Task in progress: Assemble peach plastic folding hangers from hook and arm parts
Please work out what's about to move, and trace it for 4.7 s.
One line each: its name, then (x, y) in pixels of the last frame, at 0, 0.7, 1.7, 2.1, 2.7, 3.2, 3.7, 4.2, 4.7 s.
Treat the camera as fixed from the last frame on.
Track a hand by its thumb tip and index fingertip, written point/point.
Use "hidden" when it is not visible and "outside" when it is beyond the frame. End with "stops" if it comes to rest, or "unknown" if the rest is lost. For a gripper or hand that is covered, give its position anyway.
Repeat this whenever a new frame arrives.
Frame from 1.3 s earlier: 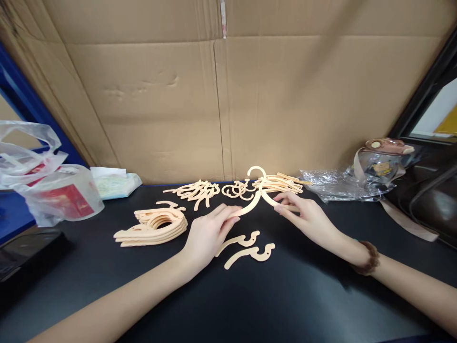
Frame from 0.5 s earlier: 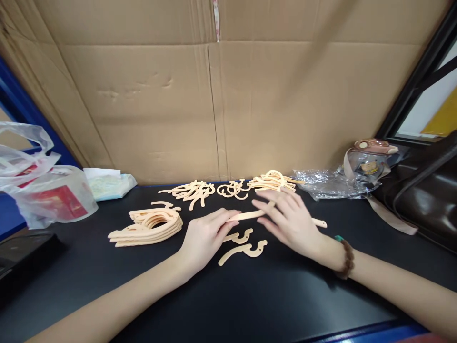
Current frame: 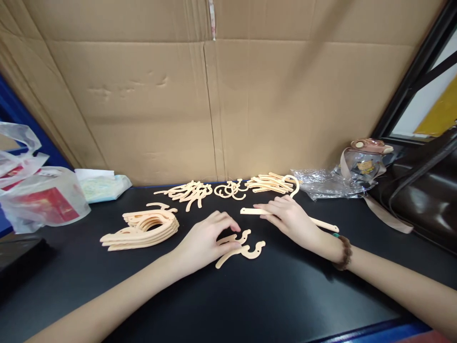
peach folding hanger body with hook: (289, 203) (288, 203) (288, 204) (285, 204) (285, 206) (288, 209) (289, 210) (290, 213) (288, 215)
peach notched hanger arm tip: (234, 237) (226, 215) (232, 227) (231, 231) (230, 237) (229, 242) hidden hidden hidden
left hand: (240, 243)/(239, 234) (226, 215)/(225, 222) (235, 226)/(236, 230) (239, 232)/(247, 229) (238, 236)/(239, 248) (239, 246)/(244, 249) (233, 240)/(230, 254) (241, 246)/(237, 239) (239, 236)/(238, 234)
right hand: (262, 215)/(254, 208) (258, 218)/(256, 219) (256, 222)/(252, 220) (257, 225)/(250, 224) (256, 227)/(248, 222) (261, 228)/(250, 229) (262, 230)/(252, 228) (255, 234)/(249, 227) (254, 237)/(251, 227)

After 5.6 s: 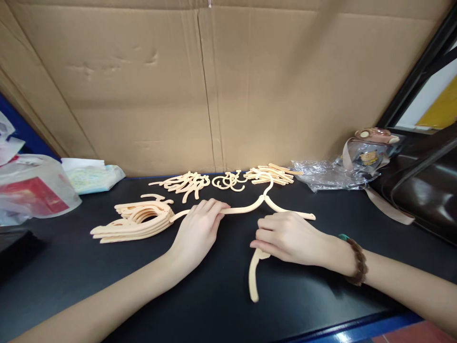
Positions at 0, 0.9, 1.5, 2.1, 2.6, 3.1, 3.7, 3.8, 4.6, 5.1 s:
peach folding hanger body with hook: (264, 197) (266, 180) (264, 175) (252, 210) (233, 218) (207, 222) (187, 200) (188, 200) (188, 201) (197, 203)
peach notched hanger arm tip: (180, 215) (171, 212) (170, 210) (69, 297) (80, 239) (71, 298) (108, 256) (109, 256) (102, 260) (120, 212)
peach notched hanger arm tip: (257, 258) (274, 234) (297, 189) (272, 230) (274, 233) (271, 232) (270, 201) (268, 201) (274, 220) (270, 215)
left hand: (220, 212)/(228, 211) (214, 205)/(226, 196) (211, 205)/(225, 196) (250, 265)/(268, 264) (239, 236)/(249, 212) (240, 238)/(252, 219) (229, 215)/(227, 215) (230, 215)/(228, 216) (229, 214)/(227, 215) (230, 217)/(229, 215)
right hand: (254, 245)/(267, 245) (262, 226)/(265, 230) (279, 189)/(288, 186) (257, 237)/(272, 240) (254, 254)/(267, 246) (253, 240)/(261, 241) (269, 200)/(260, 206) (267, 201)/(260, 208) (262, 211)/(255, 206) (266, 222)/(252, 216)

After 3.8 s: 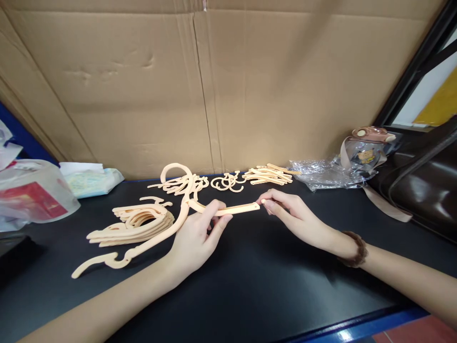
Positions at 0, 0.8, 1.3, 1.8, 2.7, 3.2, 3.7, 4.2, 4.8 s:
peach folding hanger body with hook: (186, 202) (186, 203) (196, 205) (193, 207) (187, 212) (190, 213) (197, 214) stops
peach notched hanger arm tip: (108, 259) (102, 263) (119, 215) (118, 250) (81, 284) (74, 287) (73, 288) (74, 285) (88, 269)
peach notched hanger arm tip: (266, 202) (273, 220) (269, 215) (265, 211) (290, 212) (271, 200) (266, 208) hidden hidden
left hand: (229, 216)/(227, 218) (228, 215)/(226, 217) (229, 219)/(228, 216) (231, 218)/(228, 216) (232, 222)/(230, 219) (232, 221)/(227, 219) (235, 223)/(230, 225) stops
right hand: (266, 202)/(259, 208) (261, 211)/(253, 206) (265, 223)/(251, 217) (259, 219)/(260, 213) (259, 220)/(270, 222) (265, 210)/(272, 205) (257, 216)/(268, 215) (259, 214)/(271, 218) (260, 218)/(273, 222)

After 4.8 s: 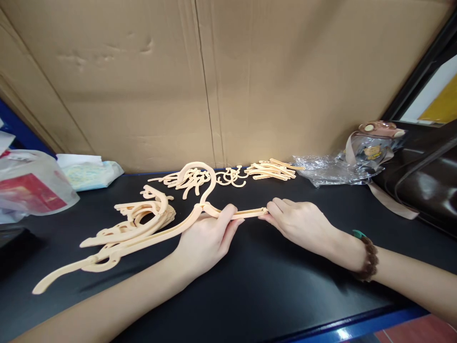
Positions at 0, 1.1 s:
peach folding hanger body with hook: (201, 207) (220, 212)
peach notched hanger arm tip: (86, 264) (114, 257)
left hand: (238, 218)/(233, 219) (243, 233)/(253, 214)

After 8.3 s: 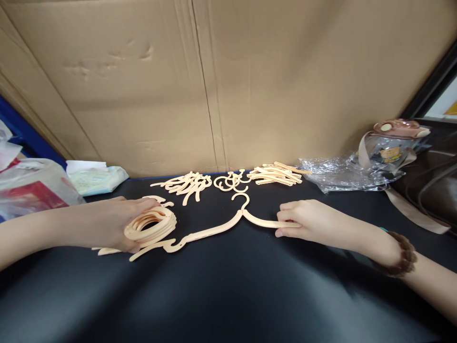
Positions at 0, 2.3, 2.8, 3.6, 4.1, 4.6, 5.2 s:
stack of folded peach hangers: hidden (137, 219) (117, 211) (225, 263) (231, 263) (228, 266) (235, 271)
folded peach hanger: hidden hidden (138, 225) (138, 225) (138, 225) (138, 217) (247, 212)
right hand: (275, 232)/(295, 234) (275, 232)/(294, 234) (277, 234)/(291, 232) (276, 230)/(283, 230) (278, 226)/(280, 223) (256, 286)/(255, 278) (257, 235)/(249, 229)

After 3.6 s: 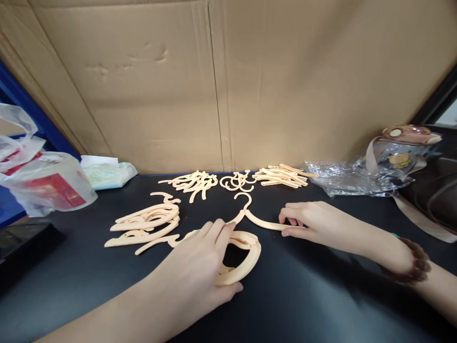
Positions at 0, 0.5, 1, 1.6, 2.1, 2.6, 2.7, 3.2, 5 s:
stack of folded peach hangers: (232, 259) (239, 258) (235, 262) (244, 265) stops
folded peach hanger: (149, 218) (149, 218) (148, 211) (257, 209) (272, 207) (264, 210) (264, 209) (265, 208) (149, 222)
left hand: (240, 291)/(239, 234) (239, 258)/(234, 210) (151, 215)/(152, 205) (264, 219)/(254, 206) (266, 208)/(266, 205) (262, 214)/(258, 207) (263, 215)/(257, 203) (280, 241)/(245, 185) (154, 224)/(160, 207)
right hand: (282, 230)/(288, 231) (284, 226)/(286, 223) (262, 283)/(261, 275) (265, 232)/(257, 226) (282, 204)/(276, 209) (279, 209)/(276, 216) (279, 210)/(276, 215) (277, 216)/(274, 219) (268, 237)/(263, 239)

